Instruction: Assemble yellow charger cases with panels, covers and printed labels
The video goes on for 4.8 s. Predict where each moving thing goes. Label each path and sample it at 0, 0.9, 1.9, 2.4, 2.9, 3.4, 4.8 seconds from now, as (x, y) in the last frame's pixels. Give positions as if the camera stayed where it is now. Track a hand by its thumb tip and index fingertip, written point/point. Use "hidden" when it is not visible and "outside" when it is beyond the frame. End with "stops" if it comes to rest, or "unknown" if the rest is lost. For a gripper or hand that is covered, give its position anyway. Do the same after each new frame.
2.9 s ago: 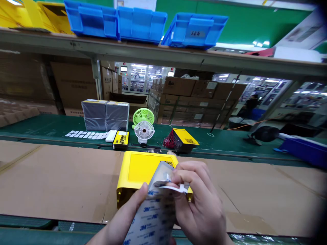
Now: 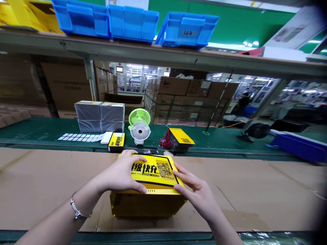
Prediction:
yellow charger case: (148, 191) (148, 191) (148, 191) (150, 185) (180, 180) (261, 164) (268, 170)
yellow QR panel with wire: (181, 136) (181, 136) (181, 136) (181, 136) (181, 136) (181, 136) (137, 182)
left hand: (147, 195)/(146, 162) (139, 179)/(136, 155) (133, 179)/(134, 157) (120, 202)/(114, 176) (148, 179)/(152, 175) (148, 183)/(149, 182) (125, 174)/(145, 174)
right hand: (175, 184)/(172, 170) (160, 158)/(157, 153) (162, 180)/(161, 159) (177, 198)/(172, 193) (162, 206)/(154, 191) (239, 175)/(243, 173) (148, 206)/(140, 193)

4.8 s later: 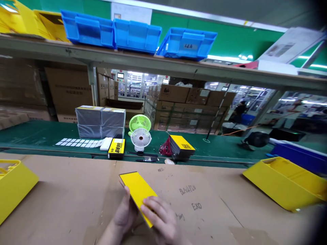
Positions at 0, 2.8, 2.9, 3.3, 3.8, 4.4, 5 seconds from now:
yellow charger case: (14, 185) hidden hidden (111, 214) (140, 224) (150, 234) (150, 234)
yellow QR panel with wire: (141, 196) (183, 194) (184, 190) (178, 172) (153, 168) (143, 174) (139, 184)
right hand: (151, 224)/(143, 209) (193, 206)/(193, 201) (194, 200)/(194, 197) (192, 182)/(192, 176) (166, 167)/(164, 161) (162, 172)/(159, 159) (148, 176)/(152, 178)

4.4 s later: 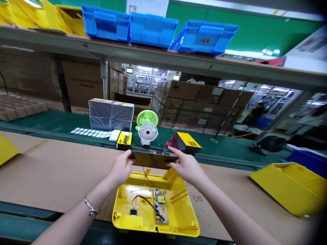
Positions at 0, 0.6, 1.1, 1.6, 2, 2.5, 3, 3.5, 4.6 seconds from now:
yellow charger case: (154, 203) (154, 203) (154, 203) (161, 203) (162, 192) (156, 178) (156, 179) (155, 178) (155, 180)
yellow printed label: hidden hidden hidden hidden hidden hidden hidden (128, 135) (135, 122)
yellow QR panel with wire: (152, 160) (148, 167) (152, 170) (150, 170) (160, 157) (156, 165) (154, 169) stops
left hand: (135, 160)/(139, 158) (134, 164)/(142, 158) (136, 162)/(136, 165) (131, 163)/(135, 162) (130, 158)/(137, 159) (140, 171)/(141, 153) (140, 154)/(139, 152) (139, 145)/(137, 150) (124, 130)/(123, 127)
right hand: (168, 162)/(167, 150) (155, 164)/(158, 167) (140, 174)/(140, 175) (162, 170)/(154, 167) (185, 163)/(179, 162) (172, 171)/(172, 165) (169, 159)/(166, 154) (168, 154)/(166, 156) (167, 155)/(166, 158)

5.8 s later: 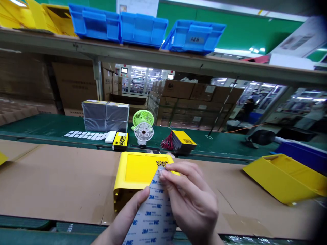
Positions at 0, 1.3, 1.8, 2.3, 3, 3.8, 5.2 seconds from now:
yellow printed label: (152, 211) (136, 186) (118, 161) (139, 178) (151, 165) (152, 168) (148, 168)
white 3M backing paper: (153, 211) (162, 199) hidden hidden hidden hidden hidden
left hand: (148, 186)/(168, 186) (123, 159)/(154, 163) (103, 140)/(127, 135) (125, 159)/(135, 146) (146, 185)/(146, 156) (152, 191)/(151, 159) (152, 180)/(149, 155)
right hand: (167, 178)/(163, 175) (192, 203)/(196, 206) unknown

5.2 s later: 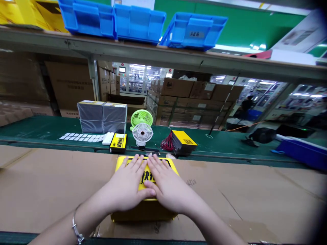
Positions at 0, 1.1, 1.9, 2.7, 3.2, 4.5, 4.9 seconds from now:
yellow charger case: (146, 191) (157, 190) (278, 174) (283, 177) stops
yellow QR panel with wire: (184, 138) (184, 138) (184, 138) (183, 135) (182, 136) (137, 207) (134, 201)
left hand: (151, 190)/(147, 160) (134, 190)/(125, 171) (143, 181)/(148, 181) (143, 180)/(147, 181) (145, 181)/(149, 181) (131, 179)/(142, 178) (124, 173)/(143, 175)
right hand: (148, 180)/(150, 159) (178, 197)/(183, 177) (240, 175)/(248, 178) (180, 145)/(184, 145) (179, 144)/(183, 146) (134, 171)/(133, 168) (150, 195)/(140, 191)

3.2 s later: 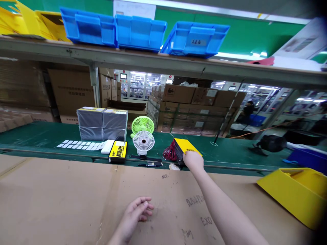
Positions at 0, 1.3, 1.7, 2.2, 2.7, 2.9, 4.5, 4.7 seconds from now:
yellow charger case: hidden outside outside outside outside outside (32, 213) (121, 211)
yellow QR panel with wire: (188, 147) outside outside (133, 234) (134, 239) (132, 244) hidden (191, 234)
left hand: (147, 201)/(150, 200) (131, 200)/(143, 196) (122, 192)/(144, 193) (120, 192)/(139, 193) (124, 195)/(138, 196) (124, 197)/(138, 198) (80, 212)/(91, 187) outside/(128, 232)
right hand: (183, 154)/(188, 156) (134, 190)/(132, 186) (152, 221)/(140, 215) unknown

